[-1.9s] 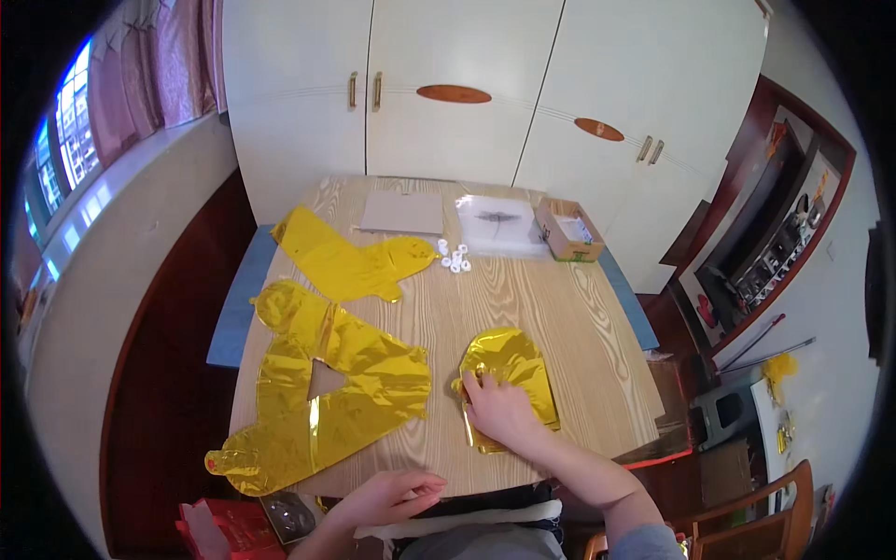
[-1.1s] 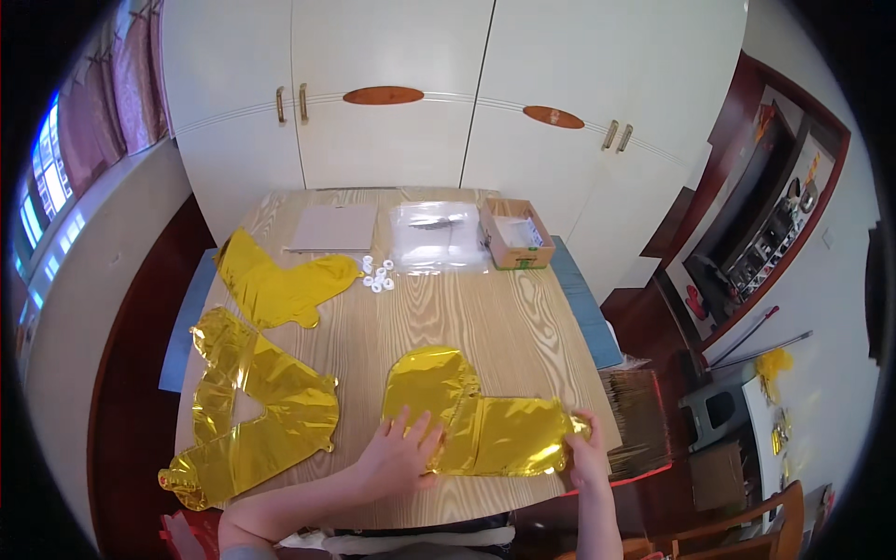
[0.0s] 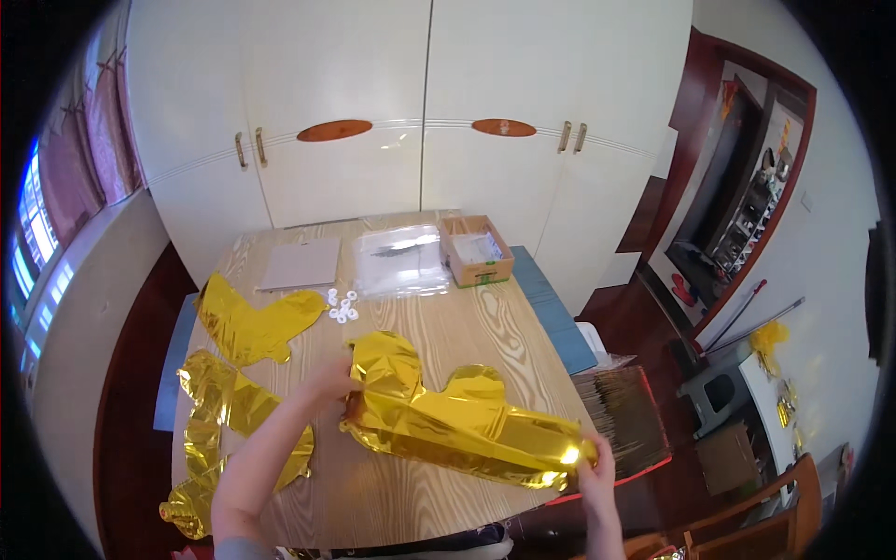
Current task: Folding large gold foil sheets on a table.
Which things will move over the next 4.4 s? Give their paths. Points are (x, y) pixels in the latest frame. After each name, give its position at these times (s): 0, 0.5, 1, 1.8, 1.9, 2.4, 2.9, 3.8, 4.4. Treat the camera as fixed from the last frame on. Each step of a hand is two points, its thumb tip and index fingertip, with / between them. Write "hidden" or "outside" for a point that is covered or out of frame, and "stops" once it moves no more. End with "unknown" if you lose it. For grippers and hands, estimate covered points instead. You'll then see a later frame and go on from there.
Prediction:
stack of gold foil F balloons: (455, 424) (478, 413) (504, 407) (477, 401) (487, 392) (538, 393) (494, 414) (522, 380) (524, 389)
left hand: (365, 381)/(369, 367) (421, 485)/(417, 471) (503, 490)/(511, 487) (416, 434)/(419, 422) (418, 411)/(420, 398) (443, 400)/(452, 388) (414, 478)/(426, 472) (549, 464)/(548, 459) (502, 431)/(500, 385)
right hand: (577, 460)/(582, 436) (558, 326)/(544, 299) (517, 303)/(500, 281) (577, 355)/(574, 344) (592, 354)/(591, 341) (641, 397)/(641, 380) (568, 349)/(562, 340) (510, 333)/(517, 319) (557, 366)/(563, 350)

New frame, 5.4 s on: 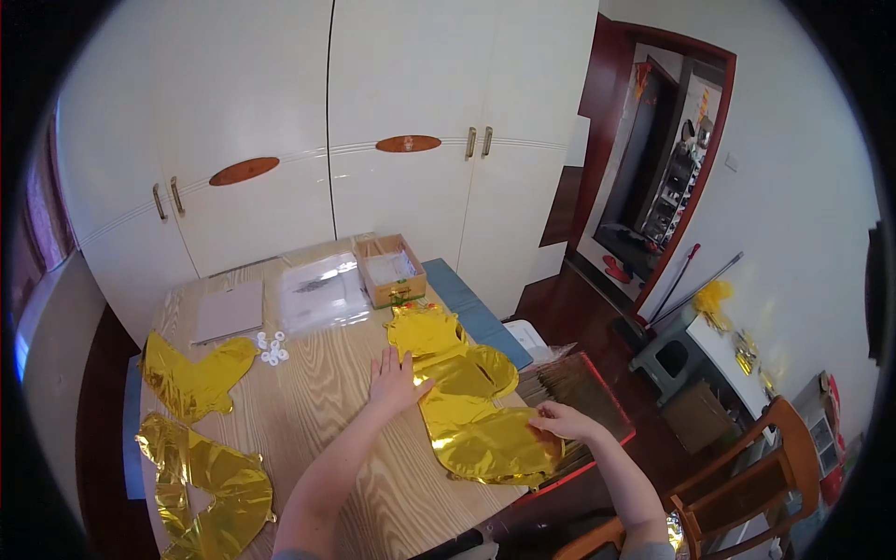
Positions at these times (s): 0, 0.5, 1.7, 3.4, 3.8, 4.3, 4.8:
gold foil letter A balloon: hidden hidden (192, 493) (114, 471) hidden (95, 499) (110, 525)
left hand: (433, 383)/(405, 352) (428, 382)/(405, 348) (275, 517)/(249, 489) unknown
right hand: (530, 423)/(531, 417) (481, 456)/(477, 412) (417, 473)/(405, 438) (276, 522)/(256, 498) (278, 527)/(258, 501) (249, 557)/(211, 525) (219, 548)/(188, 513)

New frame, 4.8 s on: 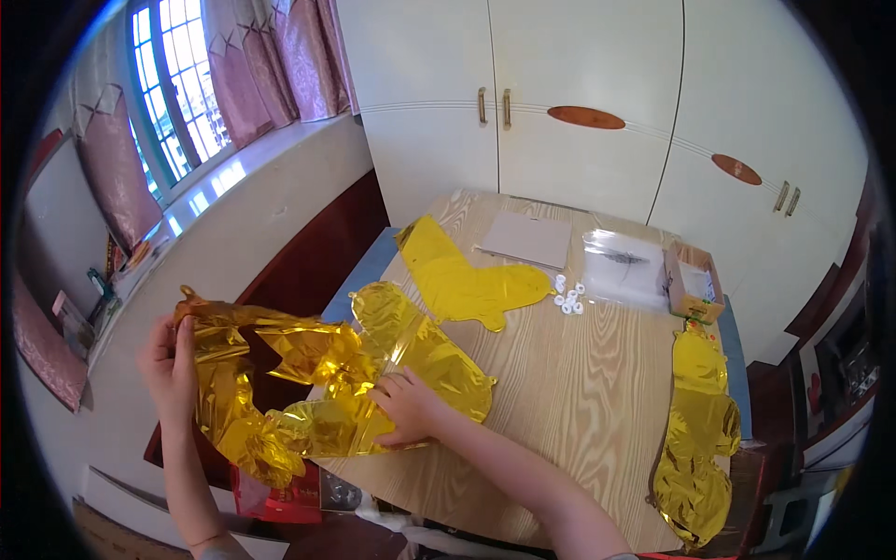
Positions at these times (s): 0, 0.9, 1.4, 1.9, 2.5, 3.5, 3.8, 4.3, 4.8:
gold foil letter A balloon: (273, 367) (438, 430) (571, 411) (588, 413) stops
left hand: (185, 322)/(187, 315) (488, 482)/(556, 436) (633, 384)/(618, 356) (533, 460)/(552, 421) (555, 496)/(586, 456) (643, 500)/(671, 473) (642, 467)/(670, 460) (667, 429)/(675, 402) (696, 400)/(683, 360)
right hand: (379, 439)/(373, 392) (530, 405)/(534, 387) (568, 504)/(583, 467) (580, 497)/(594, 458) (643, 506)/(661, 471) (721, 484)/(722, 475) (721, 485)/(721, 485) (718, 491)/(720, 487) (722, 482)/(724, 478)

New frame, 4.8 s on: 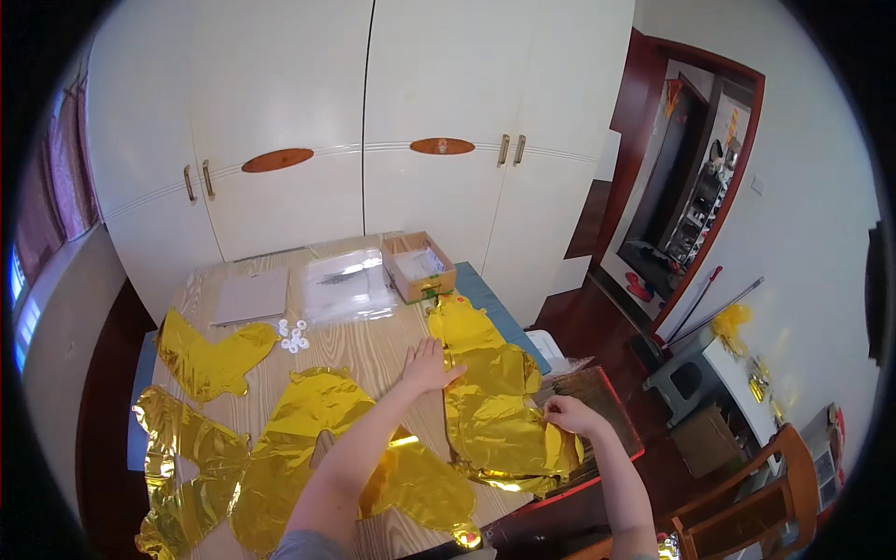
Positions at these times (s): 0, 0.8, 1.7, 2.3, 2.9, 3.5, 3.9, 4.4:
gold foil letter F balloon: hidden (483, 391) (492, 404) (490, 400) (488, 401) (484, 399) (485, 358) (565, 334)
left hand: (464, 368)/(435, 340) (405, 487)/(408, 444) (351, 493)/(342, 457) (467, 450)/(469, 445) (454, 451)/(464, 439) (473, 473)/(475, 462) (468, 480)/(475, 467) (468, 480)/(480, 466)
right hand: (545, 419)/(546, 413) (484, 483)/(475, 446) (505, 453)/(504, 446) (489, 451)/(499, 450) (501, 442)/(506, 445) (518, 418)/(518, 422) (579, 327)/(574, 328) (674, 265)/(668, 264)

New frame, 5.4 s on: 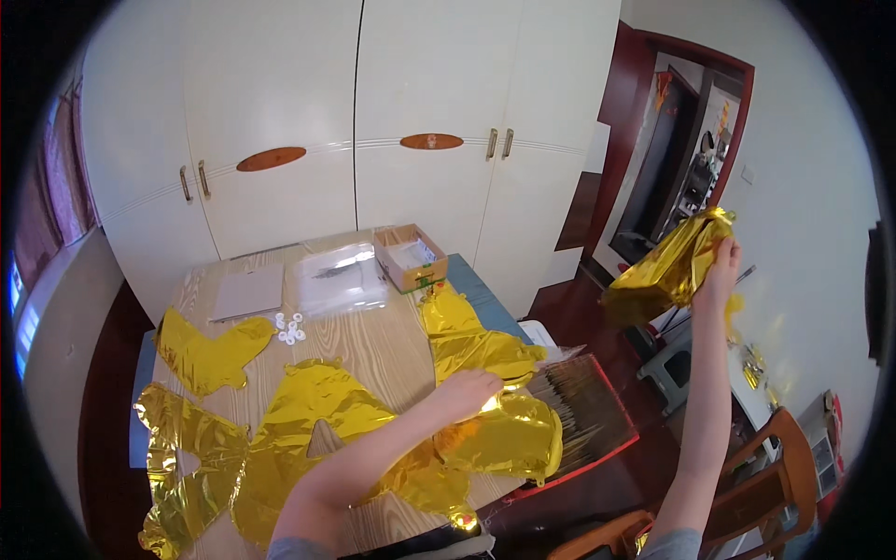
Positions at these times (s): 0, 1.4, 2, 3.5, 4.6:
gold foil letter F balloon: (669, 269) (551, 330) (342, 462) (349, 450) (354, 447)
left hand: (487, 399)/(496, 388) (441, 350)/(429, 334) (313, 430)/(293, 397) (353, 463)/(352, 426) (356, 458)/(355, 418)
right hand: (729, 237)/(723, 235) (594, 327)/(595, 318) (361, 554)/(343, 549) (376, 441)/(380, 405) (354, 369)/(356, 354)

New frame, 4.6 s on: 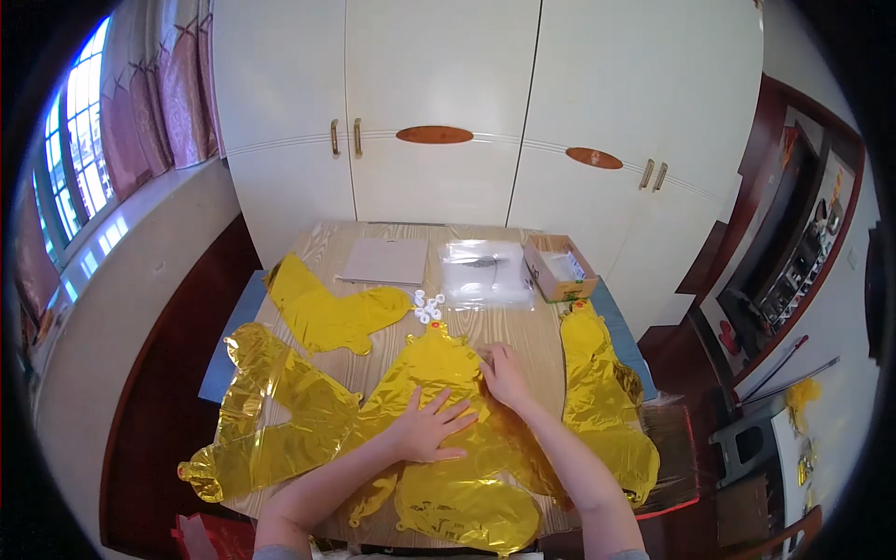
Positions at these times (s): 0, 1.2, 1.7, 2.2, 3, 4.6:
left hand: (462, 454)/(473, 414) (394, 494)/(397, 451) (370, 455)/(371, 420) (366, 351)/(357, 349) (357, 336)/(343, 344) (339, 325)/(335, 329)
right hand: (483, 365)/(488, 350) (478, 450)/(474, 426) (478, 448)/(475, 423) (392, 399)/(385, 378) (373, 323)/(370, 311) (367, 356)/(366, 340)

